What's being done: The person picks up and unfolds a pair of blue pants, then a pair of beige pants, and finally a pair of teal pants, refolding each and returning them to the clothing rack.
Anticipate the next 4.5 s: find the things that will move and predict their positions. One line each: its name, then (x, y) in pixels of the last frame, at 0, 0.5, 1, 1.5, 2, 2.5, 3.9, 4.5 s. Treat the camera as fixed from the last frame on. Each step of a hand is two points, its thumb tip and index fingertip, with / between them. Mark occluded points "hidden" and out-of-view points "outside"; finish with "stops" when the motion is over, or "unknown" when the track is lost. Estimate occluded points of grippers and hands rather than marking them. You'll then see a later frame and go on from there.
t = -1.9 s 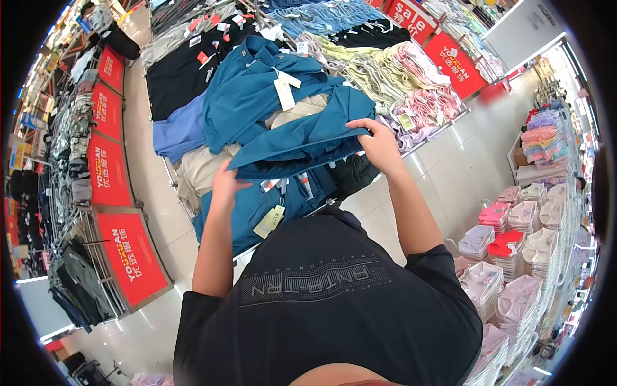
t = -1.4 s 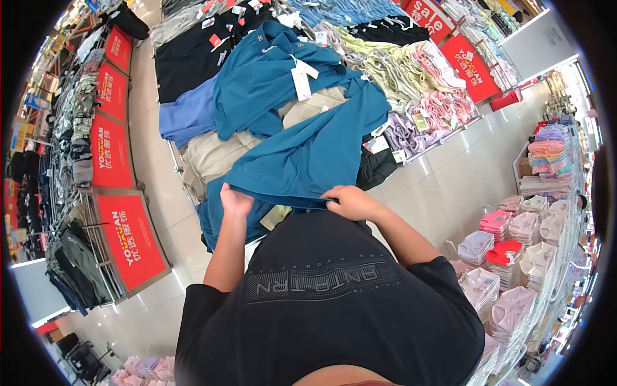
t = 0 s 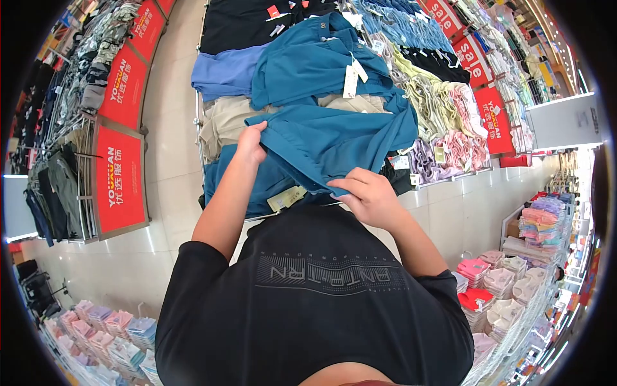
teal pants: (328, 143) (336, 153) (362, 147) (384, 151) (374, 140) (349, 171) (354, 150) (345, 144)
left hand: (264, 122)/(273, 123) (271, 152)/(278, 152) (302, 143)/(312, 142) (325, 174)/(324, 164) (326, 147)/(320, 125) (185, 199)/(146, 180) (254, 164)/(250, 164) (230, 172)/(229, 174)
right hand: (338, 202)/(335, 187) (327, 210)/(321, 201) (311, 150)/(312, 141) (317, 167)/(321, 156) (372, 161)/(377, 123) (381, 148)/(379, 141) (428, 134)/(430, 133) (417, 119)/(418, 121)

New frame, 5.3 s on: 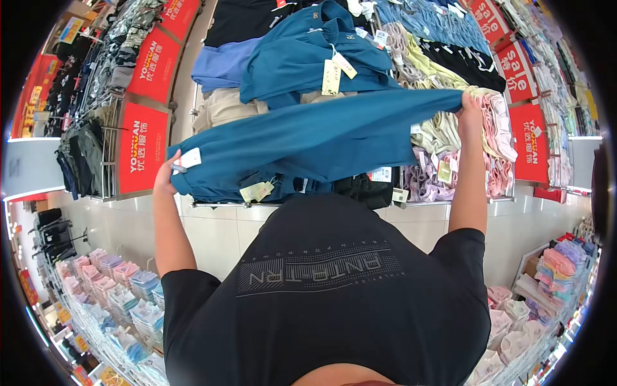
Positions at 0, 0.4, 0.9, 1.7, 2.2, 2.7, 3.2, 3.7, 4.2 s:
teal pants: (308, 137) (311, 148) (282, 156) (302, 147) (322, 141) (242, 161) (180, 173) (180, 164) (198, 166)
left hand: (179, 150)/(190, 154) (189, 168)/(195, 169) (182, 166)/(187, 167) (176, 160)/(184, 155) (217, 119)/(226, 119) (133, 156)/(144, 153) (117, 163)/(125, 160) (112, 147)/(123, 145) (135, 150)/(141, 148)
right hand: (466, 93)/(457, 91) (420, 132)/(420, 134) (388, 129)/(405, 129) (451, 114)/(454, 110) (460, 104)/(463, 104) (372, 106)/(370, 103) (245, 164)/(259, 167) (321, 148)/(317, 145) (280, 162)/(284, 165)

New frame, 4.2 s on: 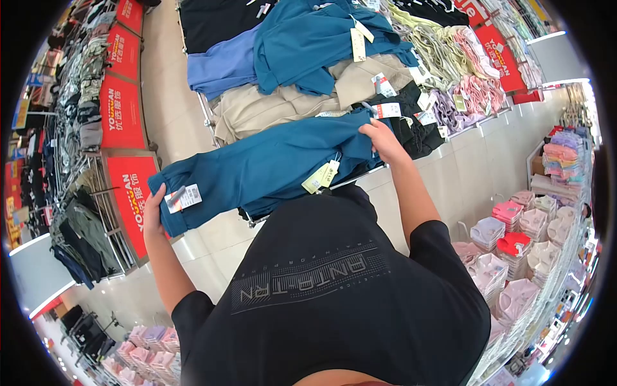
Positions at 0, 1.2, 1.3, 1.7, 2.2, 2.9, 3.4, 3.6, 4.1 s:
teal pants: (265, 166) (335, 146) (340, 139) (327, 139) (324, 140) (306, 159) stops
left hand: (162, 184)/(168, 180) (348, 115)/(337, 116) (333, 140)/(315, 125) (286, 187)/(287, 163) (296, 183)/(290, 165) (302, 170)/(291, 153) (320, 165)/(308, 156) (333, 150)/(328, 146) (373, 119)/(369, 117)
right hand: (360, 127)/(362, 130) (364, 130)/(354, 132) (378, 126)/(365, 132) (363, 132)/(371, 126) (388, 128)/(391, 122) (364, 119)/(366, 104) (344, 21)/(347, 10) (343, 26)/(344, 21) (344, 52)/(350, 51)

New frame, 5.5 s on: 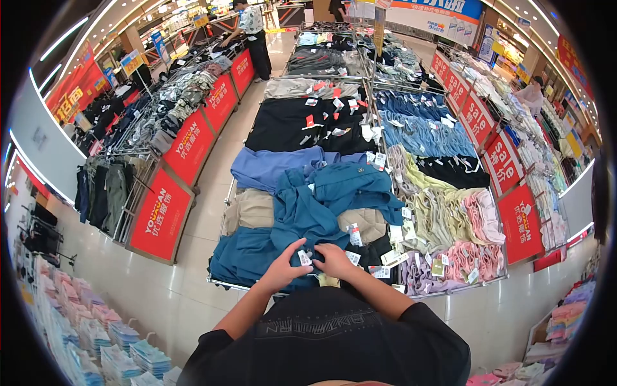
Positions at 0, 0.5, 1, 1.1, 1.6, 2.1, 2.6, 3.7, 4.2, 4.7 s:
teal pants: (304, 217) (307, 225) (303, 237) (303, 237) (304, 240) (304, 251) (301, 251) (299, 230) (283, 232) (286, 223)
left hand: (309, 267)/(305, 243) (297, 264)/(292, 237) (281, 282)/(284, 256) (280, 284)/(284, 260) (266, 276)/(271, 259) (264, 309)/(278, 294) (296, 289)/(294, 283) (294, 243)/(295, 243) (279, 223)/(289, 217) (182, 234)/(190, 219)
right hand: (315, 263)/(315, 245) (318, 279)/(316, 265) (338, 258)/(351, 245) (344, 258)/(353, 249) (357, 245)/(354, 236) (371, 281)/(360, 278) (348, 278)/(342, 277) (297, 279)/(293, 258) (294, 276)/(288, 269) (351, 205)/(352, 191)

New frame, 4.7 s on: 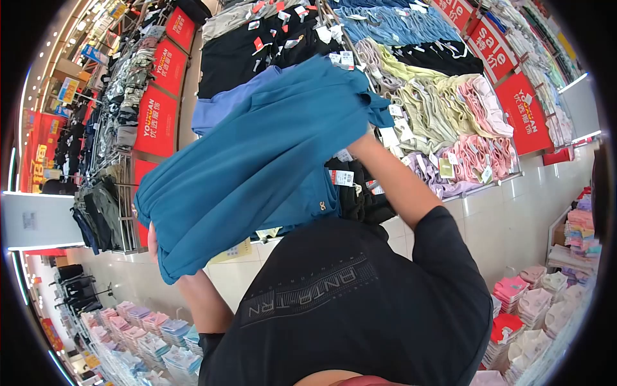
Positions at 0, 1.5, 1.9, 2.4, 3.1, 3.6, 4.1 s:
teal pants: (255, 164) (322, 178) (320, 168) (304, 176) (297, 177) (289, 179) (260, 176)
left hand: (149, 234)/(151, 214) (226, 219)/(226, 206) (211, 225)/(216, 218) (206, 228)/(210, 221) (200, 226)/(202, 220) (197, 222)/(203, 214) (163, 203)/(171, 194)
right hand: (320, 120)/(316, 104) (413, 155)/(421, 152) (424, 103)/(424, 101) (386, 144)/(395, 140) (392, 132)/(396, 134) (384, 129)/(392, 127) (380, 112)/(381, 114)

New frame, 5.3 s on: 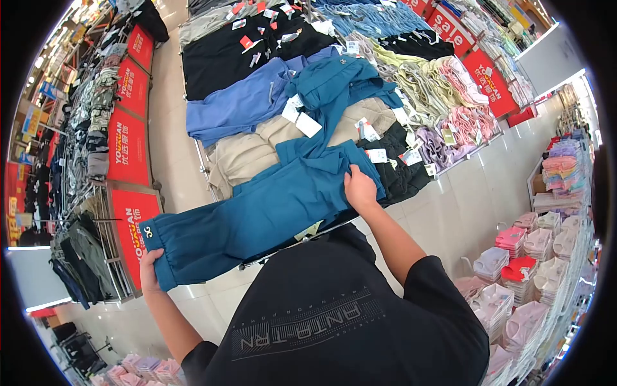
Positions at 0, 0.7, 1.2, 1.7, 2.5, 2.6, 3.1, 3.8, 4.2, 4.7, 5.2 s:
teal pants: (260, 214) (269, 203) (296, 187) (296, 192) stops
teal pants: (330, 87) (330, 87) (330, 87) (330, 87) (330, 87) (339, 75) (353, 101) (347, 128) (345, 136) (370, 142) (363, 166)
left hand: (160, 251)/(163, 239) (195, 231)/(199, 215) (303, 207)/(292, 188) (283, 222)/(270, 204) (272, 227)/(259, 215) (277, 222)/(265, 209) (355, 152)/(359, 155) (349, 168)/(340, 168) (350, 175)/(350, 177) (329, 150)/(329, 143) (356, 135)/(364, 137)
right hand: (347, 175)/(353, 169) (310, 186)/(311, 168) (335, 173)/(343, 167) (331, 174)/(328, 160) (329, 84)/(318, 67) (329, 83)/(317, 70) (368, 136)/(371, 119) (387, 120)/(384, 113) (376, 111)/(374, 100) (452, 137)/(437, 137) (387, 136)/(377, 126)

